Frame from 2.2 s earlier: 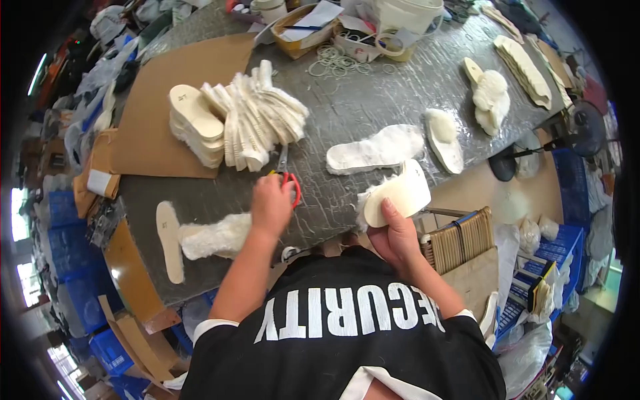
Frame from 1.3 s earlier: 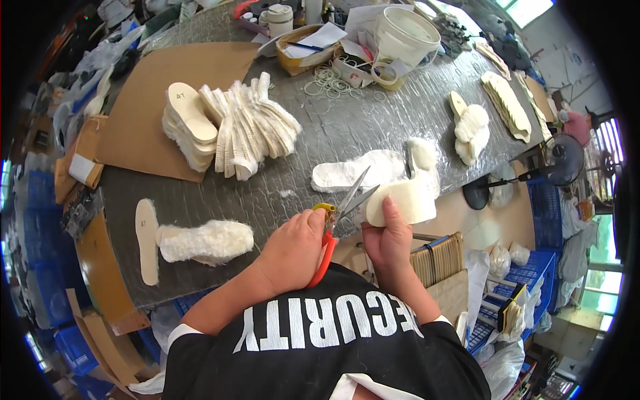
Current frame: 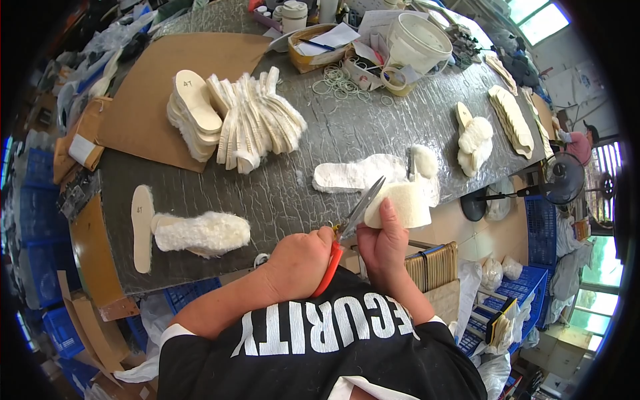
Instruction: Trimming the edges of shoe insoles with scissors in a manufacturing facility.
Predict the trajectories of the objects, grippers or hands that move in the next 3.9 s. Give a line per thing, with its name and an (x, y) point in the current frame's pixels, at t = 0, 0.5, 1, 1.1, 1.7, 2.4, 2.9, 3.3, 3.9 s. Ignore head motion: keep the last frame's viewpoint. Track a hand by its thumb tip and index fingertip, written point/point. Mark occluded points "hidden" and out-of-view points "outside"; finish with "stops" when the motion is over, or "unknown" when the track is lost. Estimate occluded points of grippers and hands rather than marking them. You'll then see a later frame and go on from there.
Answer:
red and yellow handled scissors: (338, 235) (331, 227) (329, 226) (329, 226) (327, 226) (329, 236) (325, 238) (327, 240) (317, 221)
cream fleece-lined insole: (401, 204) (408, 203) (405, 204) (405, 205) (409, 204) (416, 207) (419, 204) (419, 199) (413, 192)
left hand: (333, 253)/(321, 245) (326, 249)/(318, 221) (321, 247)/(315, 222) (321, 246)/(315, 223) (317, 244)/(312, 223) (316, 250)/(313, 239) (315, 255)/(308, 247) (321, 261)/(309, 253) (337, 235)/(326, 233)
right hand: (387, 203)/(391, 186) (381, 206)/(390, 187) (373, 209)/(383, 188) (373, 209)/(383, 188) (370, 210)/(380, 189) (366, 218)/(376, 202) (365, 217)/(372, 203) (366, 219)/(373, 204) (371, 217)/(375, 195)

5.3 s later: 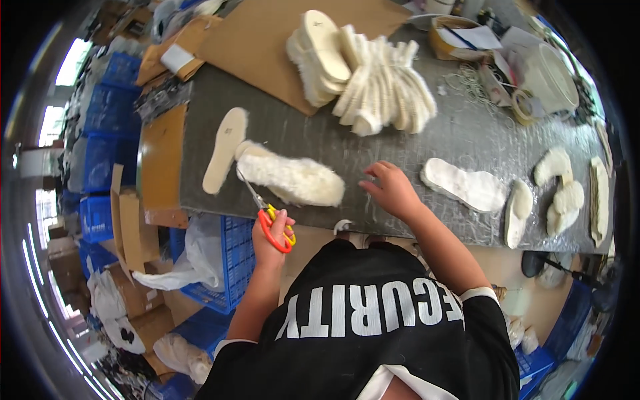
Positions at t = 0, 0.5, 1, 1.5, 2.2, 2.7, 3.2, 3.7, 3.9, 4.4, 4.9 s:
red and yellow handled scissors: (265, 211) (230, 189) (257, 182) (297, 178) (327, 187) (358, 208) (391, 219) (390, 223) (390, 224) stops
cream fleece-lined insole: (291, 176) (278, 191) (301, 199) (414, 208) (418, 182) (438, 205) (440, 206) (435, 207) (431, 207) (424, 207) (419, 213)
left hand: (283, 213)/(281, 216) (250, 186)/(245, 181) (294, 205)/(280, 190) (317, 200)/(314, 188) (360, 205)/(342, 194) (372, 220)/(362, 199) (386, 239)/(377, 205) (381, 239)/(373, 221) (389, 243)/(375, 223) (386, 244)/(373, 228) (388, 252)/(375, 230)
right hand: (363, 187)/(368, 174) (329, 200)/(326, 189) (328, 207)/(322, 187) (444, 189)/(436, 187) (483, 166)/(457, 142) (479, 190)/(461, 164) (466, 195)/(454, 170) (455, 198)/(451, 172) (450, 197)/(447, 172) (437, 195)/(438, 174) (432, 196)/(430, 176)

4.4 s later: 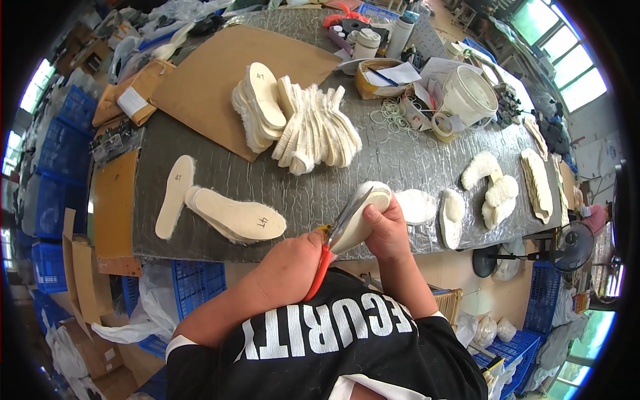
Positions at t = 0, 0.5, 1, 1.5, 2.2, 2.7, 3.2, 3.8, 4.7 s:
red and yellow handled scissors: (328, 239) (327, 239) (323, 238) (319, 240) (315, 241) (319, 241) (318, 247) (321, 226) (305, 244)
cream fleece-lined insole: (357, 219) (354, 224) (350, 229) (350, 228) (350, 232) (350, 234) (358, 227) (349, 229) (362, 216)
left hand: (330, 259)/(317, 248) (334, 266)/(319, 250) (325, 255)/(319, 242) (322, 258)/(311, 247) (315, 262)/(307, 247) (322, 261)/(315, 246) (329, 267)/(334, 260) (289, 218)/(306, 222) (315, 251)/(304, 242)
right hand: (368, 209)/(366, 192) (363, 210)/(359, 195) (354, 214)/(350, 200) (354, 212)/(350, 199) (350, 210)/(348, 198) (349, 214)/(347, 202) (366, 206)/(363, 194) (346, 210)/(336, 202) (368, 198)/(364, 183)

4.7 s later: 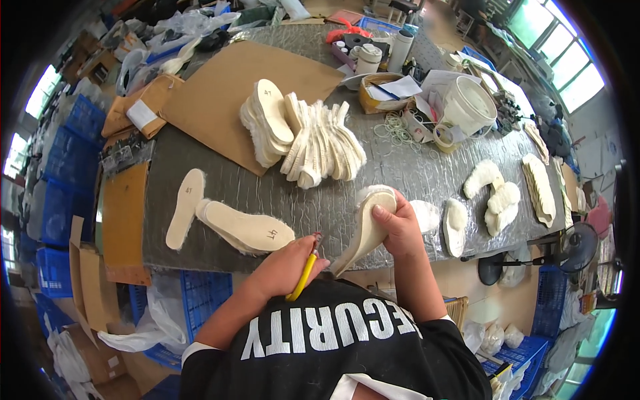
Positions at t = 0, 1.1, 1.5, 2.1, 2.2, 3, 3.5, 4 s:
red and yellow handled scissors: (313, 254) (323, 253) (321, 252) (321, 255) (319, 257) (318, 254) (315, 260) (308, 267)
cream fleece-lined insole: (367, 226) (359, 242) (359, 244) (360, 246) (362, 246) (355, 252) (353, 259) (350, 262)
left hand: (323, 261)/(312, 253) (329, 265)/(316, 260) (327, 263)/(315, 256) (326, 270)/(314, 266) (324, 274)/(315, 271) (322, 266)/(312, 256) (316, 274)/(307, 263) (311, 279)/(300, 274)
right hand: (372, 209)/(368, 195) (351, 232)/(346, 222) (350, 233)/(346, 226) (349, 236)/(346, 229) (353, 230)/(349, 223) (343, 242)/(340, 236) (340, 252)/(337, 246) (338, 257)/(334, 250)

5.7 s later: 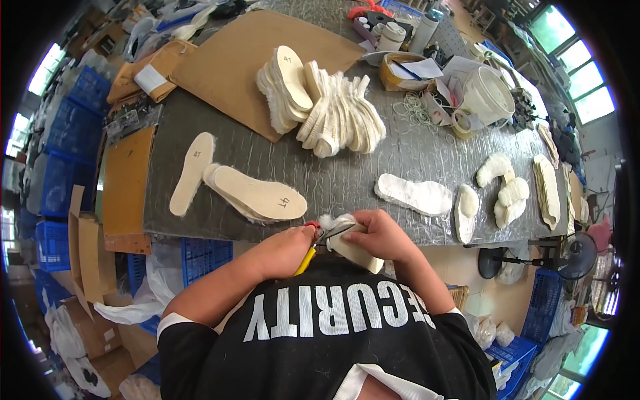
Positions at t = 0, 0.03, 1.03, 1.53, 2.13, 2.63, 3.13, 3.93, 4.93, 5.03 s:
red and yellow handled scissors: (316, 241) (316, 241) (305, 247) (307, 243) (300, 250) (318, 218) (321, 216) (312, 228) (318, 231) (318, 232)
cream fleece-lined insole: (353, 244) (353, 244) (352, 247) (349, 246) (353, 242) (341, 224) (338, 220) (376, 205) (369, 216) (370, 215)
left hand: (312, 255)/(308, 240) (312, 253)/(309, 240) (303, 261)/(298, 252) (301, 255)/(295, 243) (299, 265)/(292, 253) (320, 229)/(315, 213) (314, 210)/(331, 211) (309, 248)/(304, 224) (316, 247)/(302, 237) (317, 252)/(305, 241)
right hand: (345, 239)/(339, 232) (344, 239)/(339, 232) (341, 243)/(340, 237) (341, 241)/(341, 237) (347, 235)/(344, 229) (335, 208)/(327, 199) (336, 205)/(327, 194) (377, 195)/(372, 184) (370, 209)/(366, 198) (370, 208)/(366, 198)

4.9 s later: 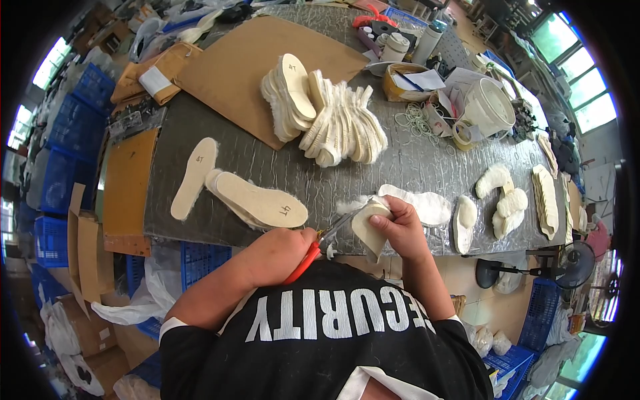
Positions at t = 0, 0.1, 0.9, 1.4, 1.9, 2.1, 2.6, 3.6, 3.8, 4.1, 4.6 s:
red and yellow handled scissors: (319, 240) (319, 241) (316, 244) (313, 246) (309, 250) (309, 250) (308, 244) (287, 229) (286, 231) (285, 236) (288, 239)
cream fleece-lined insole: (370, 226) (371, 225) (366, 231) (363, 237) (361, 242) (358, 247) (355, 234) (356, 205) (352, 205) (355, 205) (365, 208)
left hand: (317, 255)/(303, 245) (318, 261)/(306, 249) (312, 261)/(305, 244) (309, 263)/(301, 246) (304, 258)/(295, 250) (302, 256)/(298, 251) (306, 263)/(297, 259) (286, 247)/(275, 235) (282, 245)/(274, 235) (279, 251)/(271, 241) (283, 252)/(276, 244)
right hand: (371, 220)/(367, 209) (371, 219)/(367, 208) (361, 226)/(357, 218) (355, 231)/(351, 226) (350, 237)/(349, 232) (347, 241)/(346, 234) (343, 230)/(342, 217) (328, 209)/(331, 194) (324, 212)/(331, 195) (325, 214)/(334, 196) (329, 220)/(339, 202)

